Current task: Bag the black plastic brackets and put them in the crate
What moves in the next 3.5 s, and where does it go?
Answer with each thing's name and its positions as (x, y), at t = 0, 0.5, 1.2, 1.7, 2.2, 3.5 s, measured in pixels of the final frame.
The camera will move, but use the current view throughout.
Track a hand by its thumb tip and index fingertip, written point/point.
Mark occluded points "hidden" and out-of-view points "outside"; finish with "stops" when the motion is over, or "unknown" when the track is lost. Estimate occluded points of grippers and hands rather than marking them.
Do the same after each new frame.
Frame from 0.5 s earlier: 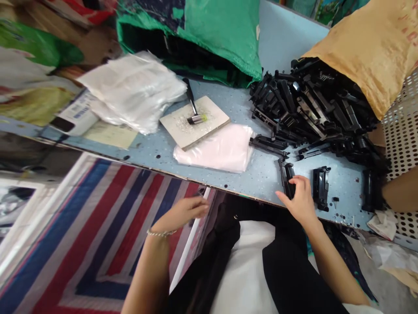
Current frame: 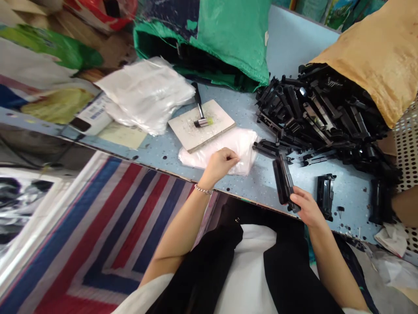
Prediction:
black plastic bracket: (283, 181) (259, 173) (223, 180) (154, 230) hidden hidden
clear plastic bag: (236, 154) (233, 156) (224, 170) (153, 223) hidden hidden
clear plastic bag: hidden hidden (264, 166) (249, 184) (248, 183) (280, 188)
left hand: (237, 159)/(234, 162) (220, 156)/(229, 154) (229, 205)/(236, 196) (176, 232)/(173, 231) (230, 210)/(230, 210) (274, 190)/(286, 176)
right hand: (288, 195)/(282, 194) (266, 178)/(253, 181) (244, 219)/(237, 195) (251, 195)/(249, 181) (266, 195)/(254, 181) (328, 198)/(334, 184)

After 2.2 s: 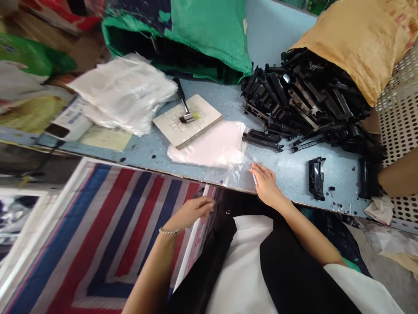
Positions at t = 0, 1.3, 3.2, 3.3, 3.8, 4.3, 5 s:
black plastic bracket: (317, 178) (313, 173) hidden (189, 200) hidden hidden hidden
clear plastic bag: (242, 173) (273, 175) hidden (190, 198) hidden hidden hidden
pinkish stack of plastic bags: (211, 147) (211, 147) (211, 147) (211, 147) (215, 143) (223, 153) (230, 163)
left hand: (226, 201)/(227, 201) (268, 178)/(277, 163) unknown
right hand: (260, 184)/(247, 171) (317, 178)/(323, 164) (250, 177)/(248, 176) (253, 168)/(250, 165) (261, 123)/(255, 113) (234, 139)/(239, 139) (252, 141)/(254, 139)

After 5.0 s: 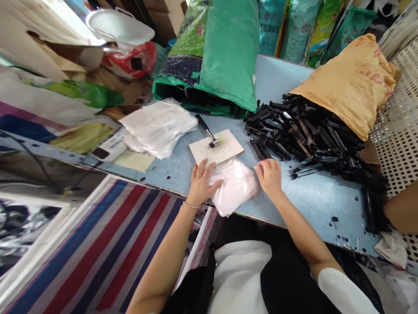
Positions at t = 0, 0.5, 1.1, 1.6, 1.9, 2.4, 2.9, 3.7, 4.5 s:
pinkish stack of plastic bags: (233, 185) (224, 183) stops
black plastic bracket: (261, 151) (260, 189) (282, 207) (275, 202) (274, 203) (286, 220) (271, 197) (293, 200) (293, 200)
black plastic bracket: hidden hidden hidden hidden hidden hidden hidden (314, 205) (270, 196)
black plastic bracket: hidden hidden hidden hidden hidden hidden hidden (324, 171) (304, 177)
left hand: (221, 178)/(214, 161) (265, 186)/(261, 171) (294, 209)/(287, 187) (285, 191)/(279, 185) (283, 190)/(277, 186) (297, 211)/(290, 200) (277, 190)/(272, 180) (323, 204)/(317, 192) (267, 189)/(263, 177)
right hand: (255, 165)/(257, 163) (279, 199)/(277, 187) (300, 196)/(301, 207) (276, 231)/(282, 228) (334, 213)/(333, 219) (298, 209)/(300, 218) (287, 190)/(286, 191) (322, 195)/(318, 189) (312, 184)/(306, 170)

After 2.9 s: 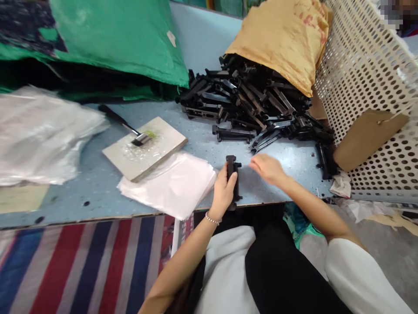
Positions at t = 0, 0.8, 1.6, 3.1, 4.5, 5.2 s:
black plastic bracket: (232, 181) (293, 173) stops
black plastic bracket: hidden (267, 176) (232, 180) (281, 174) stops
black plastic bracket: hidden (274, 138) (265, 150) (235, 182) (268, 169) (268, 169)
black plastic bracket: hidden hidden hidden hidden (244, 122) (236, 174)
left hand: (236, 172)/(231, 163) (274, 173)/(273, 161) (227, 175)/(221, 162) (230, 170)/(228, 163) (223, 175)/(215, 163) (235, 177)/(234, 156)
right hand: (249, 168)/(249, 169) (275, 164)/(274, 158) (273, 154)/(265, 142) (240, 132)/(241, 129) (239, 130)/(241, 130) (252, 162)/(249, 162)

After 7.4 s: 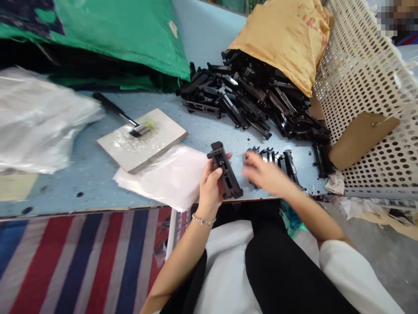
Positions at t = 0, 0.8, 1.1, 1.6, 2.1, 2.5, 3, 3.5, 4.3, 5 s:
black plastic bracket: (253, 157) (253, 157) (253, 157) (253, 157) (253, 157) (253, 157) (253, 157) (253, 157) (236, 164) (313, 146)
black plastic bracket: (225, 170) (213, 161) (189, 150) (201, 188) (187, 174) (123, 225) (159, 229) hidden hidden hidden
clear plastic bag: hidden (185, 175) (178, 184) (181, 181) (187, 170) (141, 213) (160, 226) hidden hidden hidden
clear plastic bag: hidden hidden hidden hidden hidden (210, 173) (205, 169) (207, 174) (219, 181) (241, 184)
left hand: (223, 168)/(221, 154) (181, 180)/(176, 186) (172, 178)/(176, 178) (162, 186)/(171, 164) (191, 205)/(200, 186) (113, 249)/(107, 233) (167, 232)/(166, 238) (207, 179)/(203, 189) (202, 178)/(211, 175) (214, 180)/(225, 178)
right hand: (242, 163)/(241, 151) (215, 180)/(210, 177) (199, 163)/(190, 166) (215, 190)/(205, 202) (196, 199)/(198, 189) (204, 191)/(193, 180) (206, 174)/(209, 180) (207, 172)/(213, 180) (233, 169)/(238, 162) (303, 152)/(320, 136)

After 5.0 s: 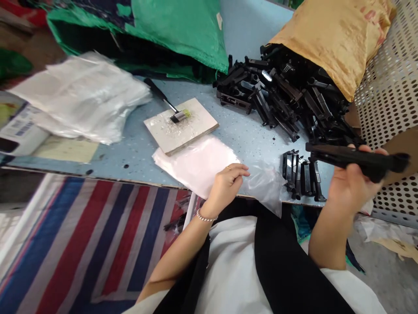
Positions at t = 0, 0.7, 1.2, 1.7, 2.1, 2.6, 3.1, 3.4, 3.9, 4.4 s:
black plastic bracket: (291, 172) (291, 172) (291, 172) (291, 172) (291, 172) (282, 164) (266, 163) (271, 169) (231, 187) (210, 176)
black plastic bracket: (356, 160) (316, 178) (276, 176) (256, 171) (247, 174) (160, 244) hidden hidden hidden hidden
clear plastic bag: (265, 184) (280, 182) (269, 169) (266, 162) (254, 165) (164, 238) hidden hidden hidden hidden
left hand: (239, 175)/(250, 175) (258, 181)/(269, 167) (257, 191)/(256, 171) (249, 181)/(253, 168) (249, 193)/(236, 164) (166, 240)/(151, 258) (186, 209)/(184, 218) (218, 173)/(217, 178) (198, 170)/(208, 168) (225, 202)/(235, 183)
right hand: (344, 165)/(369, 150) (303, 185)/(326, 168) (265, 184)/(284, 172) (256, 188)/(248, 187) (244, 190)/(238, 187) (277, 170)/(272, 161) (253, 174)/(259, 179) (265, 179)/(277, 165) (239, 195)/(233, 198) (229, 197)/(224, 182)

